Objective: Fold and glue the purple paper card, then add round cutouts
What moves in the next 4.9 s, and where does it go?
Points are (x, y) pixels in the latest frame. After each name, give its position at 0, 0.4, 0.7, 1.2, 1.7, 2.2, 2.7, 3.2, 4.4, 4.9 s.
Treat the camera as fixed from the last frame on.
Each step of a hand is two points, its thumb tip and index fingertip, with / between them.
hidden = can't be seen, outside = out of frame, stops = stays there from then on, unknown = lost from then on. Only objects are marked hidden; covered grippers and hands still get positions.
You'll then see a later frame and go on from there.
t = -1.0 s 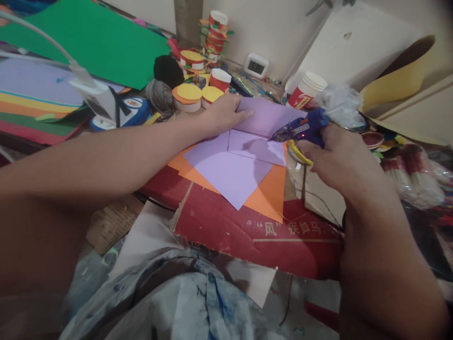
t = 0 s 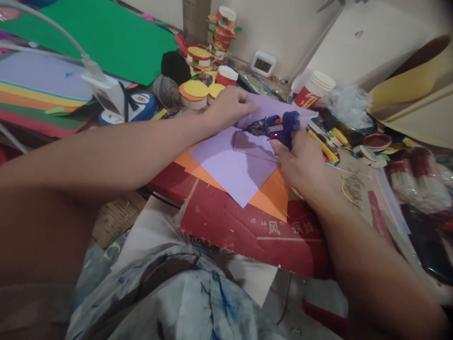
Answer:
blue hot glue gun: (279, 127) (278, 125) (274, 114) (280, 124) (280, 125) (285, 126) (284, 123) (287, 123) (307, 126) (306, 126)
folded purple paper card: (268, 113) (261, 113) (256, 115) (260, 117) (259, 117) (262, 119) (261, 117) (262, 119) (263, 127) (263, 128)
right hand: (273, 143)/(272, 135) (272, 141)/(271, 137) (270, 133)/(270, 135) (275, 140)/(274, 143) (276, 141)/(275, 145) (281, 142)/(282, 142) (280, 138)/(281, 133) (283, 138)/(285, 137) (303, 140)/(306, 141) (298, 141)/(304, 145)

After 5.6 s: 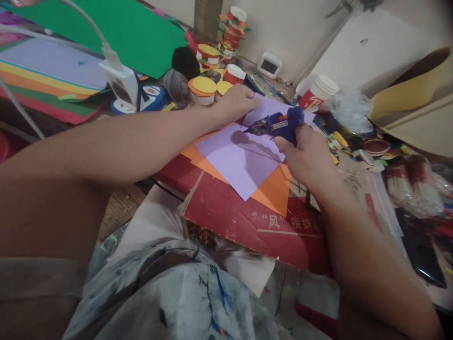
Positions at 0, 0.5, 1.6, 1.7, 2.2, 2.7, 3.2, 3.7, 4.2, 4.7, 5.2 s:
blue hot glue gun: (282, 125) (286, 126) (283, 131) (285, 131) (296, 129) (320, 128) (327, 136) (316, 135) (308, 134) (288, 132) (282, 127)
folded purple paper card: (268, 113) (267, 114) (267, 118) (269, 118) (267, 122) (269, 128) (272, 129) (269, 127) (270, 123) (268, 116) (271, 114)
left hand: (260, 104)/(246, 109) (260, 104)/(248, 111) (260, 104)/(246, 109) (259, 105)/(244, 108) (259, 106)/(247, 110) (261, 105)/(247, 110) (262, 108)/(250, 114) (266, 111)/(249, 117) (264, 112)/(246, 115) (266, 110)/(247, 114) (267, 106)/(251, 121)
right hand: (277, 139)/(277, 140) (280, 140)/(280, 138) (279, 147)/(288, 149) (282, 147)/(292, 150) (294, 145)/(305, 146) (316, 143)/(329, 147) (315, 150)/(318, 154) (300, 148)/(303, 147) (293, 147)/(291, 149) (276, 144)/(277, 142) (271, 137)/(274, 133)

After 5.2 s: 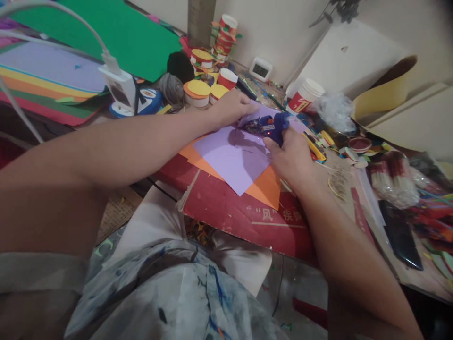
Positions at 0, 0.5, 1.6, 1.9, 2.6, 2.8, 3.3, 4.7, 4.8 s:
blue hot glue gun: (270, 127) (292, 128) (340, 188) (338, 195) stops
folded purple paper card: (262, 115) (259, 121) (261, 127) (263, 131) (263, 127) (264, 128) (263, 129) (258, 128) (258, 128)
left hand: (258, 108)/(244, 122) (257, 111)/(241, 116) (249, 130)/(245, 132) (253, 126)/(249, 135) (251, 153)/(255, 123) (253, 158)/(258, 123) (248, 162)/(253, 123) (255, 149)/(249, 122) (255, 149)/(249, 121)
right hand: (263, 137)/(265, 133) (280, 142)/(284, 146) (339, 200)/(341, 193) (329, 161)/(324, 142) (246, 146)/(255, 128) (248, 152)/(256, 131) (246, 158)/(245, 138) (249, 150)/(258, 135) (248, 150)/(257, 135)

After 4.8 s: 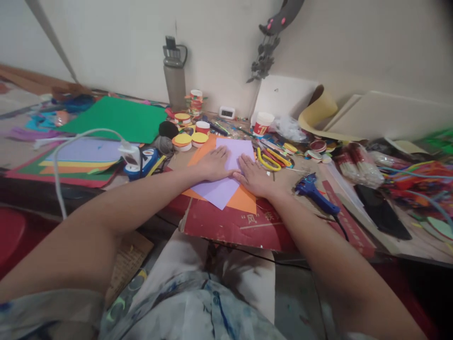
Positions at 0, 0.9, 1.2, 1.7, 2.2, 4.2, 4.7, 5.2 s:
blue hot glue gun: (312, 191) (312, 191) (312, 191) (312, 191) (312, 191) hidden (321, 176) (293, 169)
left hand: (237, 171)/(228, 151) (235, 171)/(229, 156) (233, 167)/(231, 152) (234, 177)/(233, 159) (240, 174)/(242, 164) (238, 169)/(236, 171) stops
right hand: (232, 173)/(238, 159) (231, 178)/(235, 165) (228, 175)/(235, 163) (227, 177)/(236, 162) (241, 185)/(235, 168) unknown

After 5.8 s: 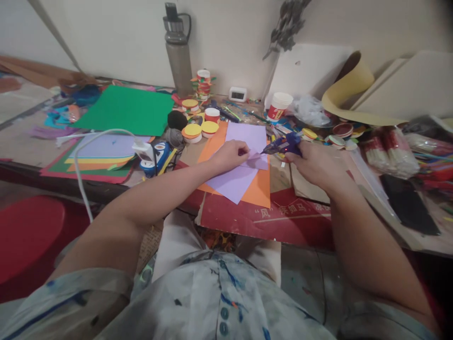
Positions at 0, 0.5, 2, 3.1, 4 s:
blue hot glue gun: (287, 145) (294, 148) (288, 152) (266, 157) (293, 160)
right hand: (286, 154)/(289, 158) (292, 157)/(292, 158) (286, 161)/(288, 164) (265, 166)/(265, 165) (291, 169)/(296, 171)

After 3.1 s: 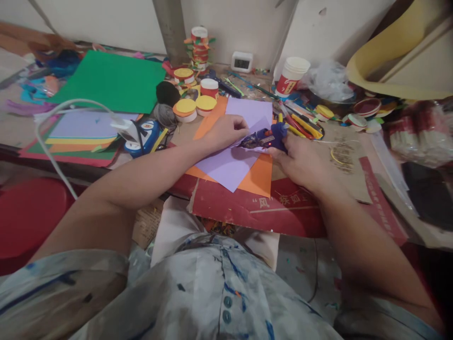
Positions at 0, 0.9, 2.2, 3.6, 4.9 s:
blue hot glue gun: (269, 139) (301, 143) (301, 134) (300, 131) (299, 144)
right hand: (266, 150)/(267, 149) (296, 154)/(302, 157) (298, 146)/(301, 143) (295, 141)/(300, 139) (293, 155)/(295, 157)

